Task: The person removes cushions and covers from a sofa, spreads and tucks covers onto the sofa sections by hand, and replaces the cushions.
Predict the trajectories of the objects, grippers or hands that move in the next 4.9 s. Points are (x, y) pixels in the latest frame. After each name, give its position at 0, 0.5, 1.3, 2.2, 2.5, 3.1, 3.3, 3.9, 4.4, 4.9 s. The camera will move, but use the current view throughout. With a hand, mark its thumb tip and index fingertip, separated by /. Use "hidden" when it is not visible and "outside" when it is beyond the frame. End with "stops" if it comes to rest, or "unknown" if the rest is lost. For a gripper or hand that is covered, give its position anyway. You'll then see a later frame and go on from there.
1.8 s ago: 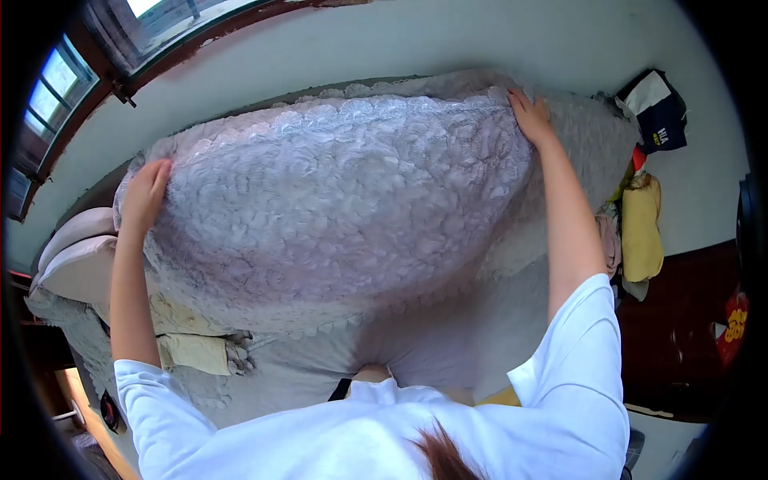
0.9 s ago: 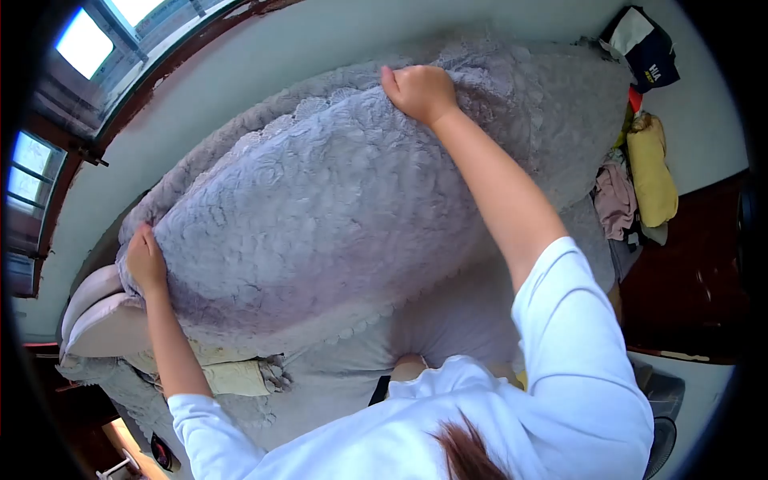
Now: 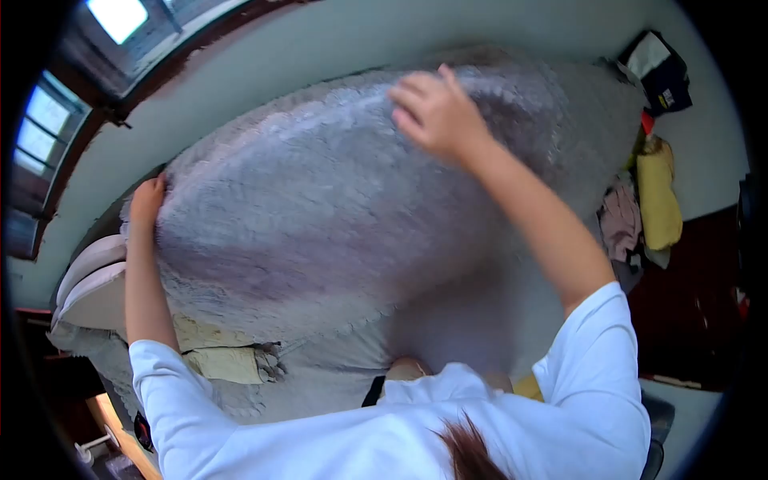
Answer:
back cushion with fluffy gray cover: (336, 198) (295, 214) (304, 216) (367, 196) (366, 199) (314, 226) (301, 235) (294, 231) (297, 231) (307, 233)
gray lace-edged backrest cover: (306, 96) (270, 103) (280, 115) (234, 103) stops
left hand: (166, 175)/(159, 184) (151, 172)/(141, 159) (230, 182)/(224, 165) (233, 180)/(230, 161) (236, 177)/(234, 160) (262, 311)/(275, 309) (265, 305)/(284, 301) (277, 271)/(293, 282) (288, 277)/(309, 284) (321, 315)/(323, 313)
right hand: (403, 114)/(404, 93) (381, 125)/(373, 100) (424, 51)/(426, 50) (502, 66)/(503, 55) (409, 132)/(408, 96) (411, 131)/(405, 99) (406, 133)/(400, 100) (331, 97)/(352, 93) (325, 88)/(348, 93) (326, 95)/(322, 86)

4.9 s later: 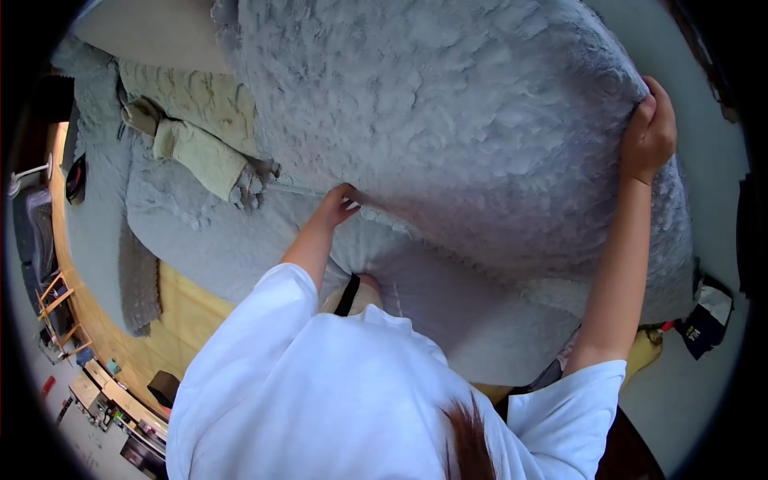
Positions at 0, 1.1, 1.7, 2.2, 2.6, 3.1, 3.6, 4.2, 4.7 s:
back cushion with fluffy gray cover: (450, 120) (446, 98) (496, 133) (478, 115) (501, 131) (490, 123) (450, 108) (473, 164) (473, 164)
left hand: (349, 187)/(351, 186) (360, 192)/(353, 206) outside outside outside outside outside (305, 274)/(298, 267) (276, 403)/(278, 398)
right hand: (652, 94)/(647, 79) (599, 149)/(633, 117) (691, 237)/(690, 243) (683, 201)/(688, 211) (690, 209)/(693, 215) (695, 188)/(697, 183) (664, 192)/(687, 184) (429, 424)/(443, 414) (398, 468)/(400, 457)

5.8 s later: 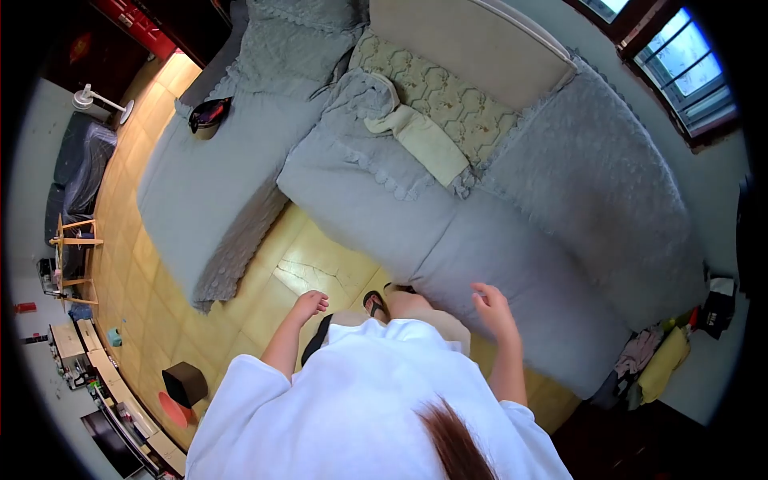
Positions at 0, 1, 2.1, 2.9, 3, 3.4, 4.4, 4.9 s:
small pale green and gray cover: (408, 138) (400, 131) (214, 134) (223, 135) stops
gray lace-edged seat cover: (366, 204) (366, 204) (366, 204) (340, 182) (344, 159) (354, 116) (357, 172) (363, 165)
left hand: (320, 294)/(327, 299) (277, 236)/(283, 244) (221, 130)/(221, 133) (294, 137)/(292, 140) (287, 115)/(287, 117) (326, 46)/(321, 47) (288, 164)/(284, 166) (372, 103)/(373, 115)
right hand: (477, 296)/(476, 286) (411, 172)/(419, 169) (324, 175)/(328, 173) (368, 151)/(372, 147) (372, 132)/(375, 128) (409, 67)/(415, 67) (378, 120)/(384, 113) (399, 109)/(396, 111)

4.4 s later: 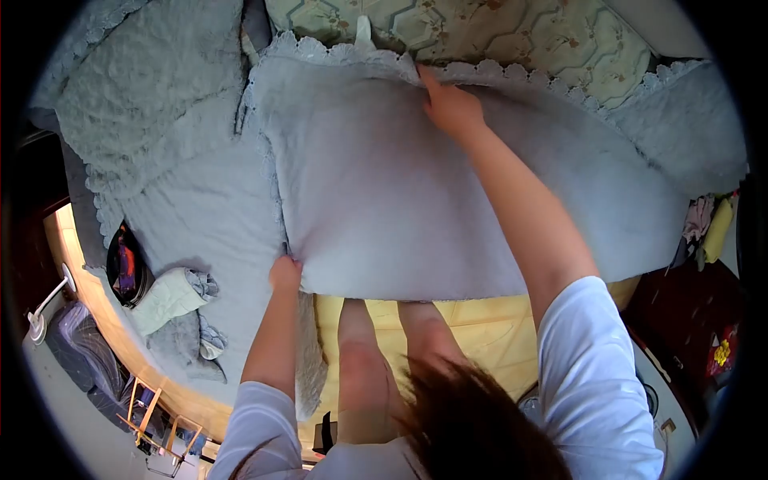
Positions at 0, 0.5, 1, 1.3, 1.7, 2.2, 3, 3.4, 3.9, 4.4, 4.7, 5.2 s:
gray lace-edged seat cover: (408, 192) (421, 173) (412, 161) (417, 153) (431, 170) (414, 170) (418, 180) (403, 193) (422, 197) (438, 192) (496, 166) (496, 166)
left hand: (295, 260)/(291, 264) (399, 76)/(401, 93) (391, 58)/(396, 58) (385, 29)/(388, 29) (357, 69)/(351, 59) (342, 53)/(336, 44) (315, 44)/(306, 31) (324, 52)/(307, 39) (278, 201)/(286, 200) (350, 270)/(337, 255) (473, 248)/(464, 252) (626, 162)/(631, 149)
right hand: (429, 106)/(427, 81) (447, 56)/(433, 60) (451, 43)/(442, 40) (454, 50)/(446, 46) (505, 91)/(515, 76) (515, 74)/(522, 61) (533, 80)/(542, 71) (537, 87)/(546, 75) (446, 240)/(457, 214) (442, 309)/(437, 305) (579, 270)/(572, 268) (629, 165)/(628, 158)

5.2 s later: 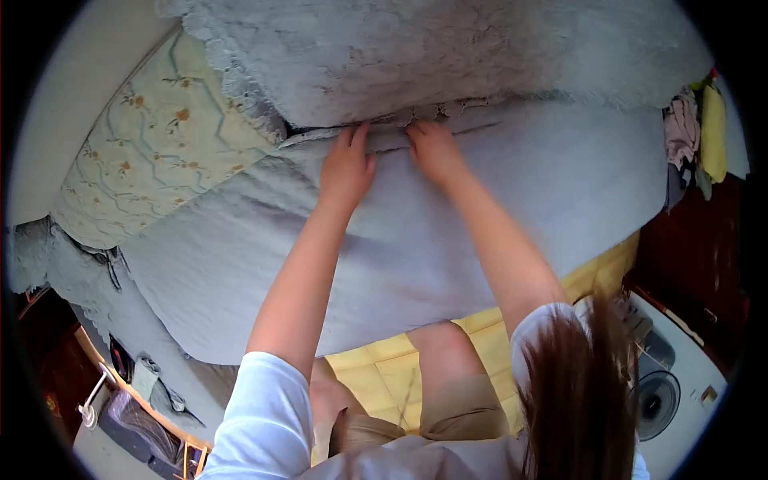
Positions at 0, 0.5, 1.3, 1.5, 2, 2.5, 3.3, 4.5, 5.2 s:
long gray seat cover: (528, 198) (521, 186) (474, 210) (481, 210) (476, 209) hidden hidden (495, 211) (475, 213)
left hand: (371, 155)/(366, 130) (377, 154)/(371, 139) (365, 111)/(360, 102) (334, 131)/(327, 111) (345, 129)/(341, 109) unknown
right hand: (414, 142)/(411, 132) (428, 87)/(416, 76) (448, 107)/(442, 96) (457, 101)/(454, 84) (459, 101)/(455, 82) unknown

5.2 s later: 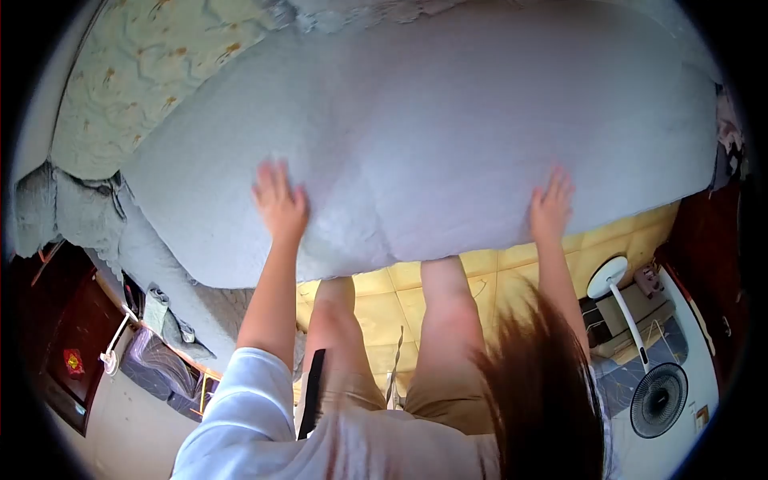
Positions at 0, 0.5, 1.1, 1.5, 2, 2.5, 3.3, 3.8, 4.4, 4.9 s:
gray lace-edged seat cover: (228, 180) (261, 173) (221, 198) stops
long gray seat cover: (516, 132) (551, 118) (551, 118) (578, 114) (586, 105) (586, 105) (601, 120) stops
left hand: (300, 187)/(279, 162) (227, 259)/(223, 253) (273, 293)/(276, 301) (428, 269)/(422, 266) (599, 285)/(595, 276) (556, 215)/(543, 209) (644, 50)/(636, 28) (624, 25)/(618, 22) (618, 4)/outside (628, 11)/outside
right hand: (537, 189)/(560, 167) (333, 229)/(328, 208) (366, 307)/(371, 305) (550, 335)/(544, 336) (588, 336)/(586, 331) (615, 304)/(611, 302) (665, 61)/(666, 45) (653, 39)/(655, 33) (672, 60)/(671, 43) (664, 39)/(664, 40)

